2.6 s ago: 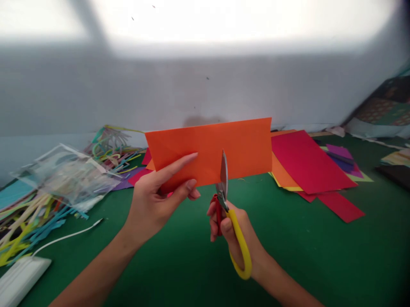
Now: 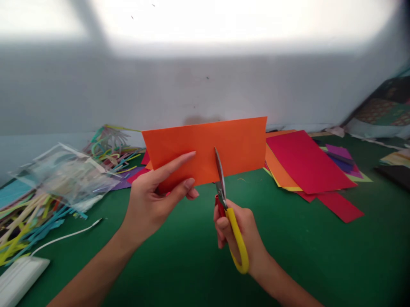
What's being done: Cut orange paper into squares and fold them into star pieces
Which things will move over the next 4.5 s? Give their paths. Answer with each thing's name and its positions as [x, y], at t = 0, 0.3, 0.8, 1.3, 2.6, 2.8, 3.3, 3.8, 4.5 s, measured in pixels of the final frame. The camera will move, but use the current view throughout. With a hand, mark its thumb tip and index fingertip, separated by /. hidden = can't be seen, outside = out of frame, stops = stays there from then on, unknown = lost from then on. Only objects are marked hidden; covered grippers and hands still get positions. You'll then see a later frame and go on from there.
scissors with red and yellow handles: [222, 201] [222, 201] [222, 201] [222, 201] [237, 203] [237, 203] [238, 204] [238, 203] [253, 188]
orange paper sheet: [205, 153] [205, 153] [204, 153] [192, 156] [208, 169] [207, 169] [206, 169] [204, 170] [210, 177]
left hand: [193, 182]/[192, 153] [193, 182]/[192, 153] [193, 182]/[192, 153] [193, 182]/[190, 152] [206, 197]/[209, 168] [205, 197]/[208, 167] [205, 197]/[209, 168] [206, 197]/[210, 168] [211, 200]/[216, 175]
right hand: [217, 217]/[218, 225] [215, 216]/[217, 225] [212, 216]/[217, 225] [216, 218]/[214, 224] [237, 210]/[218, 212] [236, 211]/[219, 213] [234, 214]/[222, 217] [230, 212]/[224, 218] [230, 196]/[233, 200]

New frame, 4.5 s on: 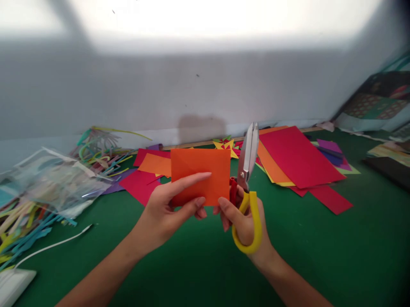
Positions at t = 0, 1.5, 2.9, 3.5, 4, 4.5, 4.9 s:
scissors with red and yellow handles: [244, 186] [231, 177] [221, 187] [201, 204] [206, 199] stops
orange paper sheet: [201, 177] [198, 200] [174, 160] [159, 150] [169, 154] [171, 155] [173, 155]
left hand: [201, 200]/[207, 174] [194, 185]/[197, 166] [178, 166]/[174, 158] [163, 158]/[159, 152] [171, 162]/[166, 153] [175, 165]/[167, 147] [176, 166]/[168, 146]
right hand: [220, 195]/[225, 199] [216, 188]/[221, 185] [230, 190]/[205, 203] [206, 212]/[191, 226] [216, 208]/[194, 222] [221, 202]/[194, 222] [224, 200]/[195, 223]

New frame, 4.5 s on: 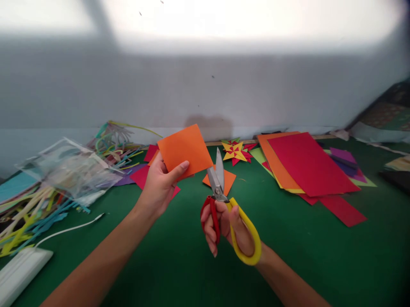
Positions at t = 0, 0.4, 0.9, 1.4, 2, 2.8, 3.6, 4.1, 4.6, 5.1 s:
scissors with red and yellow handles: [220, 196] [220, 197] [222, 195] [225, 194] [225, 194] [225, 193] [223, 193] [227, 190] [229, 189] [230, 190]
orange paper sheet: [186, 153] [188, 152] [191, 154] [192, 154] [192, 153] [191, 153] [193, 155] [198, 160] [200, 163] [201, 162]
left hand: [189, 163]/[182, 144] [190, 163]/[182, 143] [192, 165]/[185, 143] [192, 168]/[187, 145] [192, 169]/[183, 141] [192, 168]/[183, 140] [194, 170]/[185, 142] [199, 173]/[192, 146] [201, 177]/[195, 148] [202, 177]/[196, 148]
right hand: [233, 203]/[204, 220] [236, 201]/[205, 221] [240, 197]/[206, 222] [244, 196]/[209, 222] [245, 196]/[211, 222] [243, 196]/[217, 223] [239, 195]/[214, 223] [249, 189]/[215, 219] [250, 187]/[218, 217] [250, 188]/[217, 217]

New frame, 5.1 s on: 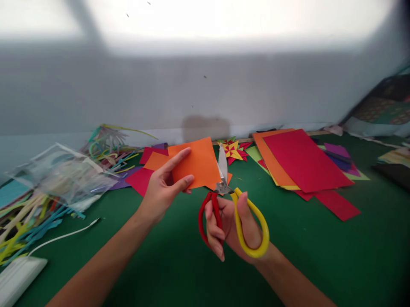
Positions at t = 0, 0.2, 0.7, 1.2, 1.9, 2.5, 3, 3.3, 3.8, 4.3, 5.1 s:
orange paper sheet: [193, 163] [193, 163] [191, 162] [193, 162] [193, 163] [193, 163] [194, 162] [194, 163] [194, 163] [194, 164] [201, 170]
left hand: [195, 177]/[188, 150] [193, 177]/[188, 149] [189, 170]/[189, 153] [184, 167]/[169, 141] [179, 164]/[179, 166] [179, 164]/[177, 170] [180, 165]/[178, 171] [180, 165]/[177, 172] [180, 165]/[177, 171] [181, 165]/[176, 173] [185, 170]/[182, 177]
right hand: [243, 187]/[210, 217] [242, 188]/[211, 216] [238, 193]/[203, 221] [243, 187]/[209, 216] [242, 188]/[209, 217] [242, 188]/[210, 217] [242, 187]/[212, 216] [241, 188]/[214, 217] [241, 188]/[217, 218] [238, 187]/[217, 217] [246, 184]/[215, 211]

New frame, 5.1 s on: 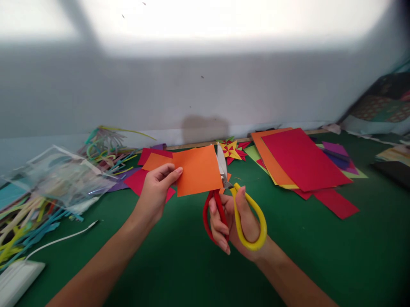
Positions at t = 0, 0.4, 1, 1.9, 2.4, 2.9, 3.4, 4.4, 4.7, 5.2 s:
scissors with red and yellow handles: [226, 186] [225, 186] [259, 167] [245, 170] [230, 179] [243, 172] [215, 191] [221, 188] stops
orange paper sheet: [197, 171] [196, 170] [180, 181] [179, 186] stops
orange paper square: [225, 179] [225, 179] [225, 179] [216, 169] [217, 179] [217, 175] [175, 151] [195, 153] [192, 154] [196, 156]
left hand: [183, 170]/[180, 178] [183, 170]/[180, 176] [174, 175]/[169, 180] [208, 176]/[204, 171] [214, 172]/[210, 154] [211, 177]/[209, 181] [173, 154]/[170, 157] [188, 160]/[190, 157] [187, 159]/[188, 154] [196, 164]/[189, 155]
right hand: [243, 184]/[213, 212] [241, 186]/[216, 215] [276, 163]/[250, 185] [227, 182]/[233, 175] [223, 188]/[226, 185] [233, 178]/[236, 184] [232, 187]/[207, 214] [238, 187]/[213, 213] [239, 187]/[214, 212] [241, 190]/[206, 211]

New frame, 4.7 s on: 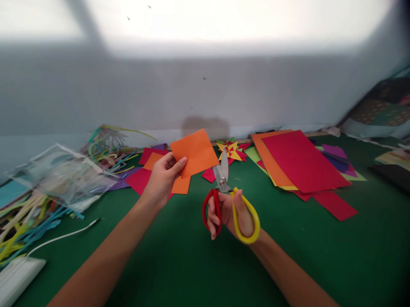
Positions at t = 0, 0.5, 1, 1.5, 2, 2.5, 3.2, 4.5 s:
scissors with red and yellow handles: [224, 188] [222, 189] [224, 188] [227, 186] [227, 187] [226, 186] [227, 187] [255, 176]
orange paper square: [195, 153] [198, 156] [197, 155] [200, 153] [199, 153] [199, 153] [199, 153] [216, 194]
left hand: [189, 159]/[190, 154] [198, 164]/[191, 155] [197, 164]/[192, 152] [189, 160]/[189, 161] [188, 159]/[185, 164] [188, 159]/[185, 165] [188, 160]/[186, 164] [205, 174]/[202, 178]
right hand: [240, 187]/[215, 212] [242, 190]/[207, 210] [243, 189]/[209, 211] [248, 186]/[214, 209] [247, 187]/[214, 209] [246, 187]/[215, 209] [248, 186]/[215, 209] [233, 187]/[229, 177]

